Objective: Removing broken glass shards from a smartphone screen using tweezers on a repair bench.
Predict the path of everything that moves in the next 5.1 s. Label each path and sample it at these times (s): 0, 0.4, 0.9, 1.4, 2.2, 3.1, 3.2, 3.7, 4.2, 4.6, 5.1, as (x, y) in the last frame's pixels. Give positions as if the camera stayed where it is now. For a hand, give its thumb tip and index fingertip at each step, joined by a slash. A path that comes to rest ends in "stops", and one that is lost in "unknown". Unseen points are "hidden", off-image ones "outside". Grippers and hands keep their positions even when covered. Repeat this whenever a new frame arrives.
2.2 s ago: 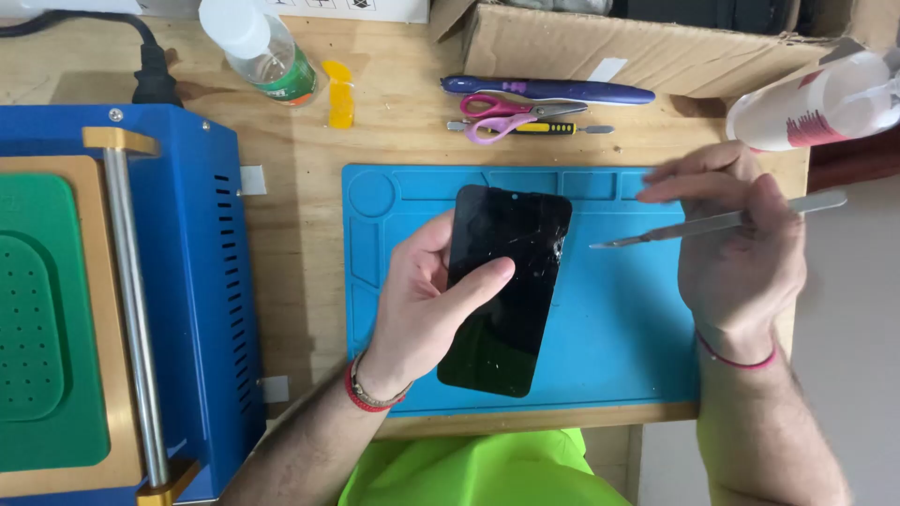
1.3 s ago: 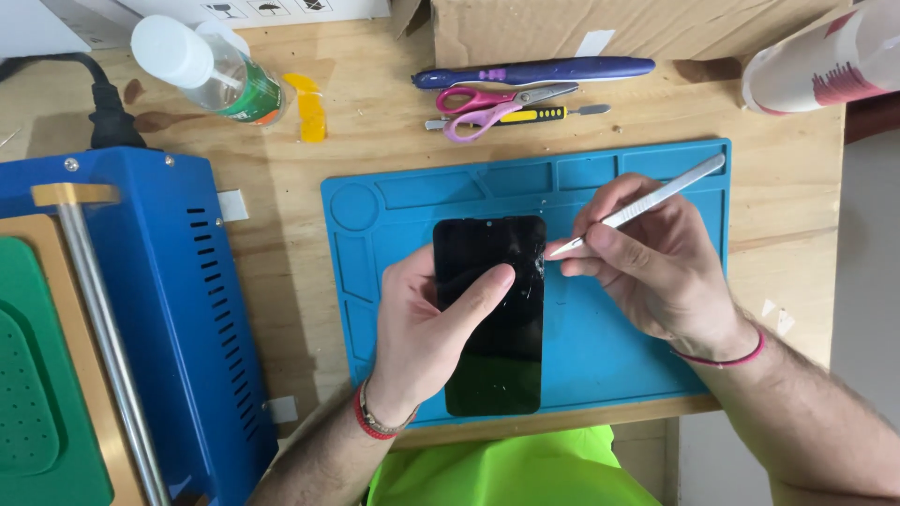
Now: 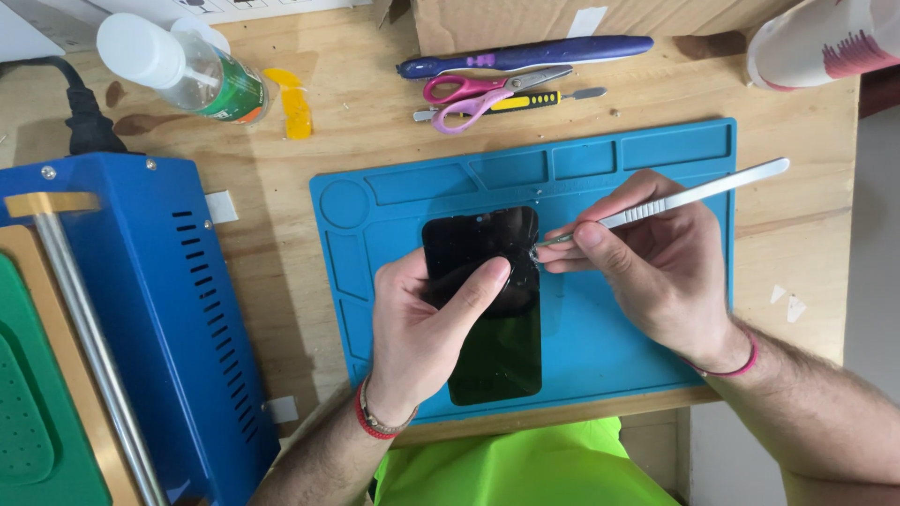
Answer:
silver metal scalpel: (661, 205) (659, 204) (656, 205) (652, 203) (665, 204) (663, 206) (662, 206) (660, 208) (640, 205) (643, 198) (626, 201)
left hand: (505, 265)/(513, 240) (507, 269)/(517, 256) (509, 278)/(495, 301) (509, 275)/(468, 318) (510, 270)/(512, 278) (508, 276)/(513, 278) (510, 278)/(514, 277) (512, 279)/(511, 284) (513, 286)/(513, 293) (513, 275)/(515, 291) (513, 279)/(498, 312)
right hand: (583, 235)/(582, 224) (582, 238)/(582, 225) (578, 251)/(574, 240) (586, 245)/(583, 230) (591, 233)/(590, 226) (585, 248)/(584, 235) (587, 249)/(584, 233) (580, 254)/(578, 246) (583, 255)/(575, 245) (585, 235)/(581, 231) (582, 237)/(575, 236)

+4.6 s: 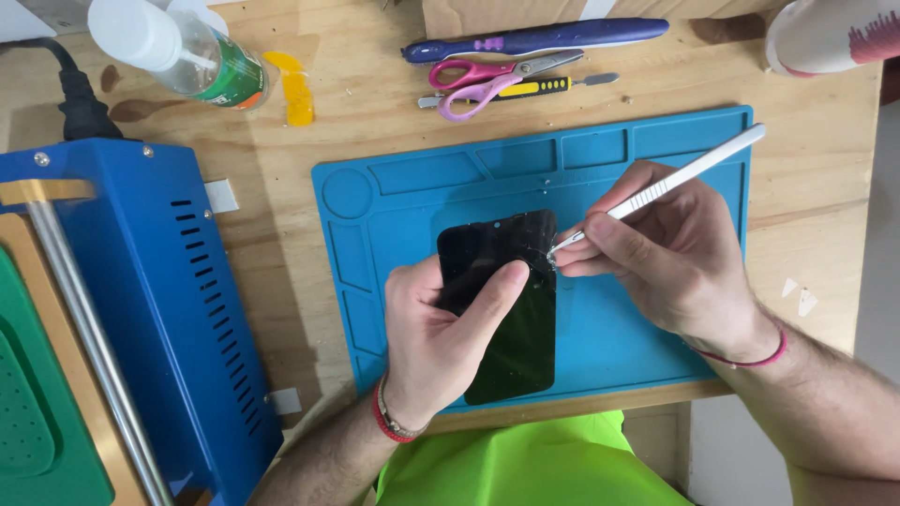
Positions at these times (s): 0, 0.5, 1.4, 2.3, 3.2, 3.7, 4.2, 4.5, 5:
cracked black smartphone screen: (502, 308) (504, 314) (506, 315) (504, 311) (524, 317) (543, 345) (525, 336) (505, 328) (499, 326)
silver metal scalpel: (657, 188) (638, 191) (617, 193) (625, 188) (697, 344) (706, 346) (647, 237) (672, 198) (646, 187)
left hand: (520, 267)/(522, 283) (521, 271)/(505, 305) (521, 271)/(503, 308) (518, 264)/(500, 303) (545, 316)/(540, 301) (556, 327)/(559, 301) (547, 308)/(529, 332) (516, 287)/(476, 332) (512, 280)/(487, 315)
right hand: (595, 226)/(590, 222) (592, 229)/(584, 227) (588, 226)/(578, 224) (598, 219)/(590, 221) (570, 312)/(580, 279) (577, 308)/(589, 304) (582, 280)/(599, 292) (585, 234)/(588, 226) (583, 184)/(577, 185)

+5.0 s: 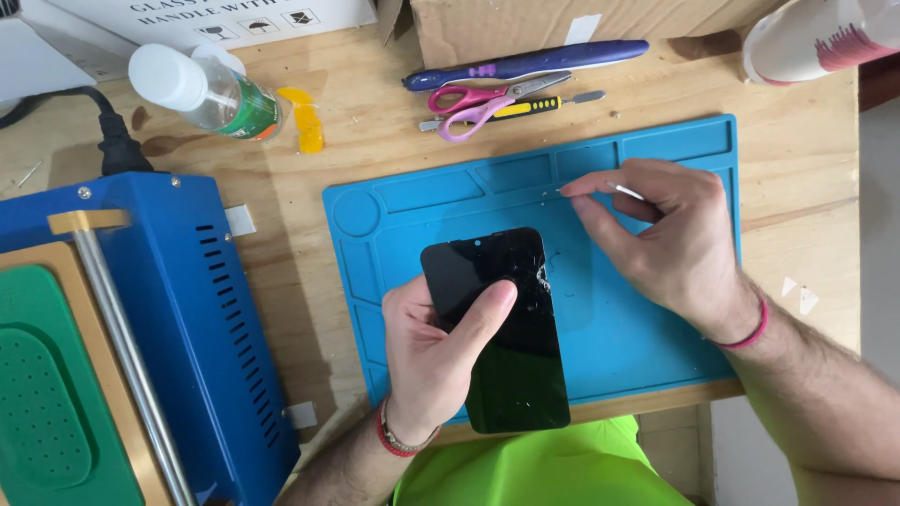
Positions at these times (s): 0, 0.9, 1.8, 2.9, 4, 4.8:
silver metal scalpel: (633, 195) (717, 177) (669, 215) (661, 207) (662, 207) (651, 208)
left hand: (510, 287)/(487, 322) (508, 281)/(486, 315) (519, 277)/(520, 279) (525, 282)/(532, 269) (521, 282)/(523, 287) (525, 290)/(530, 280)
right hand: (575, 196)/(568, 197) (753, 121)/(629, 178) (586, 252)/(589, 238) (586, 253)/(588, 243) (595, 254)/(596, 241) (590, 263)/(593, 249)

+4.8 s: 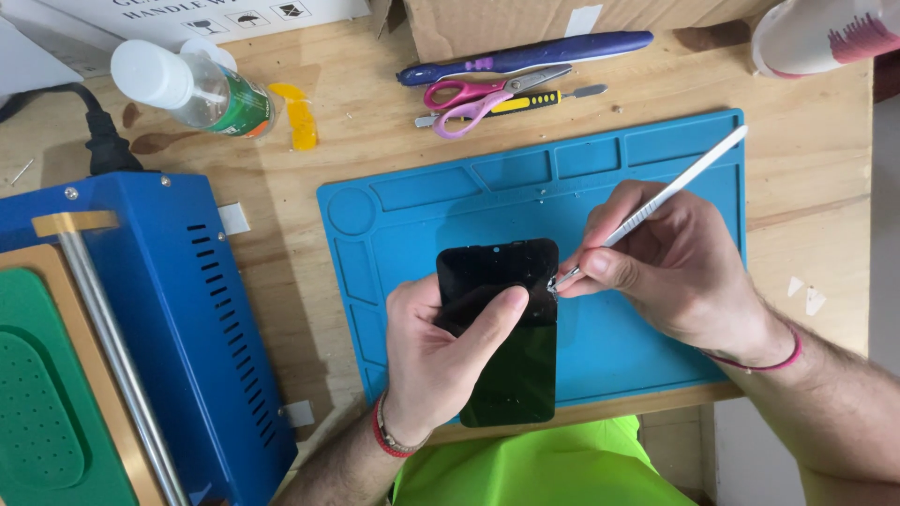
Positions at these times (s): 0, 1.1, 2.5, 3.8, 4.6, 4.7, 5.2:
left hand: (520, 292)/(526, 280) (521, 297)/(507, 319) (518, 288)/(494, 320) (533, 302)/(511, 333) (522, 296)/(500, 322) (517, 294)/(516, 297) (515, 288)/(517, 291)
right hand: (588, 263)/(591, 249) (585, 277)/(582, 269) (580, 261)/(586, 251) (582, 294)/(586, 281) (589, 273)/(587, 261) (590, 269)/(588, 254) (579, 273)/(583, 255)

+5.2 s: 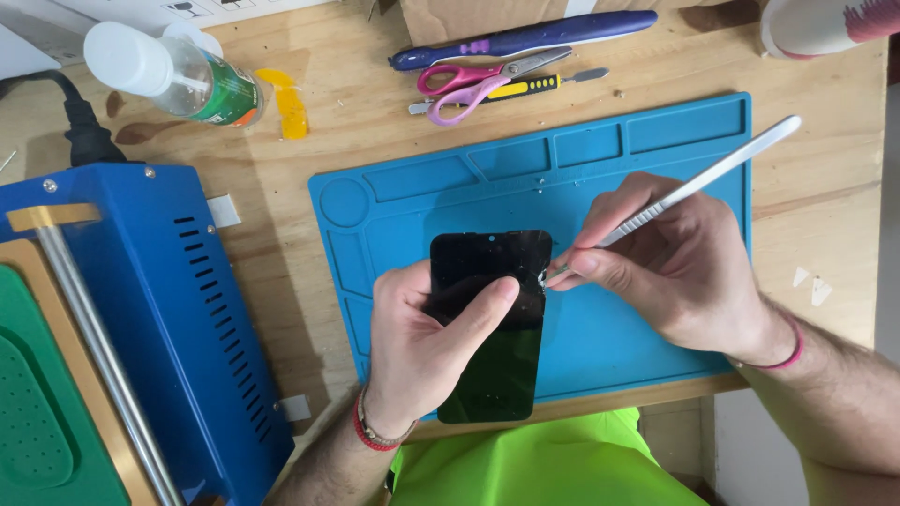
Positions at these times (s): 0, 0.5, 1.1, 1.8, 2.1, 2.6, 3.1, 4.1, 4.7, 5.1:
cracked black smartphone screen: (488, 326) (494, 338) (497, 338) (501, 345) (491, 336) (485, 325) (488, 322) (484, 323) (490, 330) (492, 334)
silver metal scalpel: (669, 200) (664, 205) (661, 206) (640, 211) (648, 199) (660, 198) (659, 196) (662, 198) (649, 200) (650, 203)
left hand: (511, 282)/(514, 285) (521, 297)/(514, 312) (526, 297)/(530, 297) (534, 306)/(507, 336) (517, 295)/(511, 302) (504, 280)/(470, 319) (506, 278)/(488, 311) (505, 280)/(501, 296) (513, 291)/(498, 309) (522, 297)/(512, 314)
right hand: (577, 266)/(582, 247) (584, 287)/(581, 270) (585, 290)/(582, 273) (590, 297)/(589, 286) (587, 279)/(590, 264) (584, 264)/(583, 252) (579, 257)/(583, 240) (576, 261)/(581, 245) (582, 277)/(580, 264) (583, 286)/(582, 274)

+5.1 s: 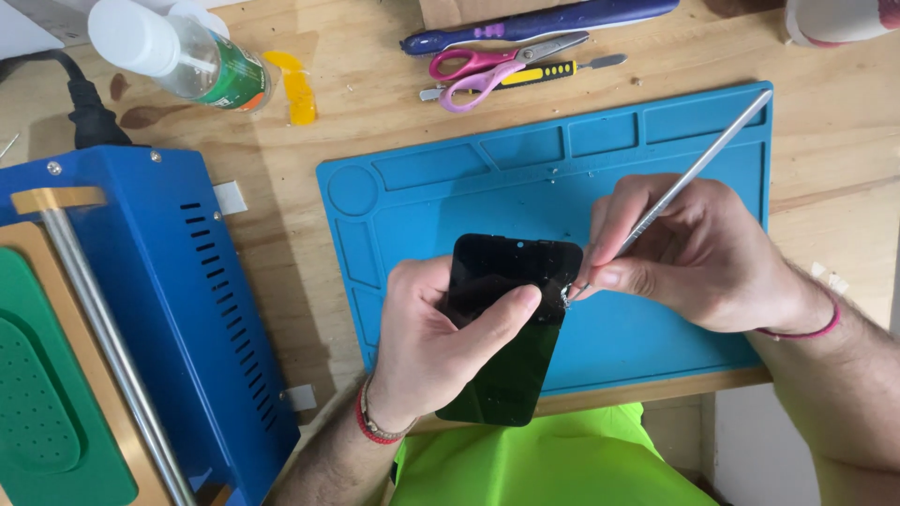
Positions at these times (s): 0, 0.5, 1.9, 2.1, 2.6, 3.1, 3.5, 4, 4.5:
cracked black smartphone screen: (503, 327) (501, 328) (482, 306) stops
silver metal scalpel: (671, 195) (673, 193) (637, 242) (681, 214) (638, 227) (642, 234) (646, 226) (650, 247) (659, 219)
left hand: (536, 290)/(524, 307) (527, 287)/(492, 319) (500, 258)/(499, 261) (503, 261)/(495, 283) (504, 262)/(510, 255) (502, 258)/(489, 284) (503, 260)/(497, 273) (502, 260)/(502, 271) (504, 261)/(496, 280)
right hand: (598, 280)/(598, 268) (601, 280)/(602, 269) (594, 203)/(590, 201) (594, 170)/(598, 170) (581, 186)/(572, 179) (598, 204)/(587, 198) (608, 206)/(586, 188) (608, 223)/(581, 213) (610, 193)/(588, 172)

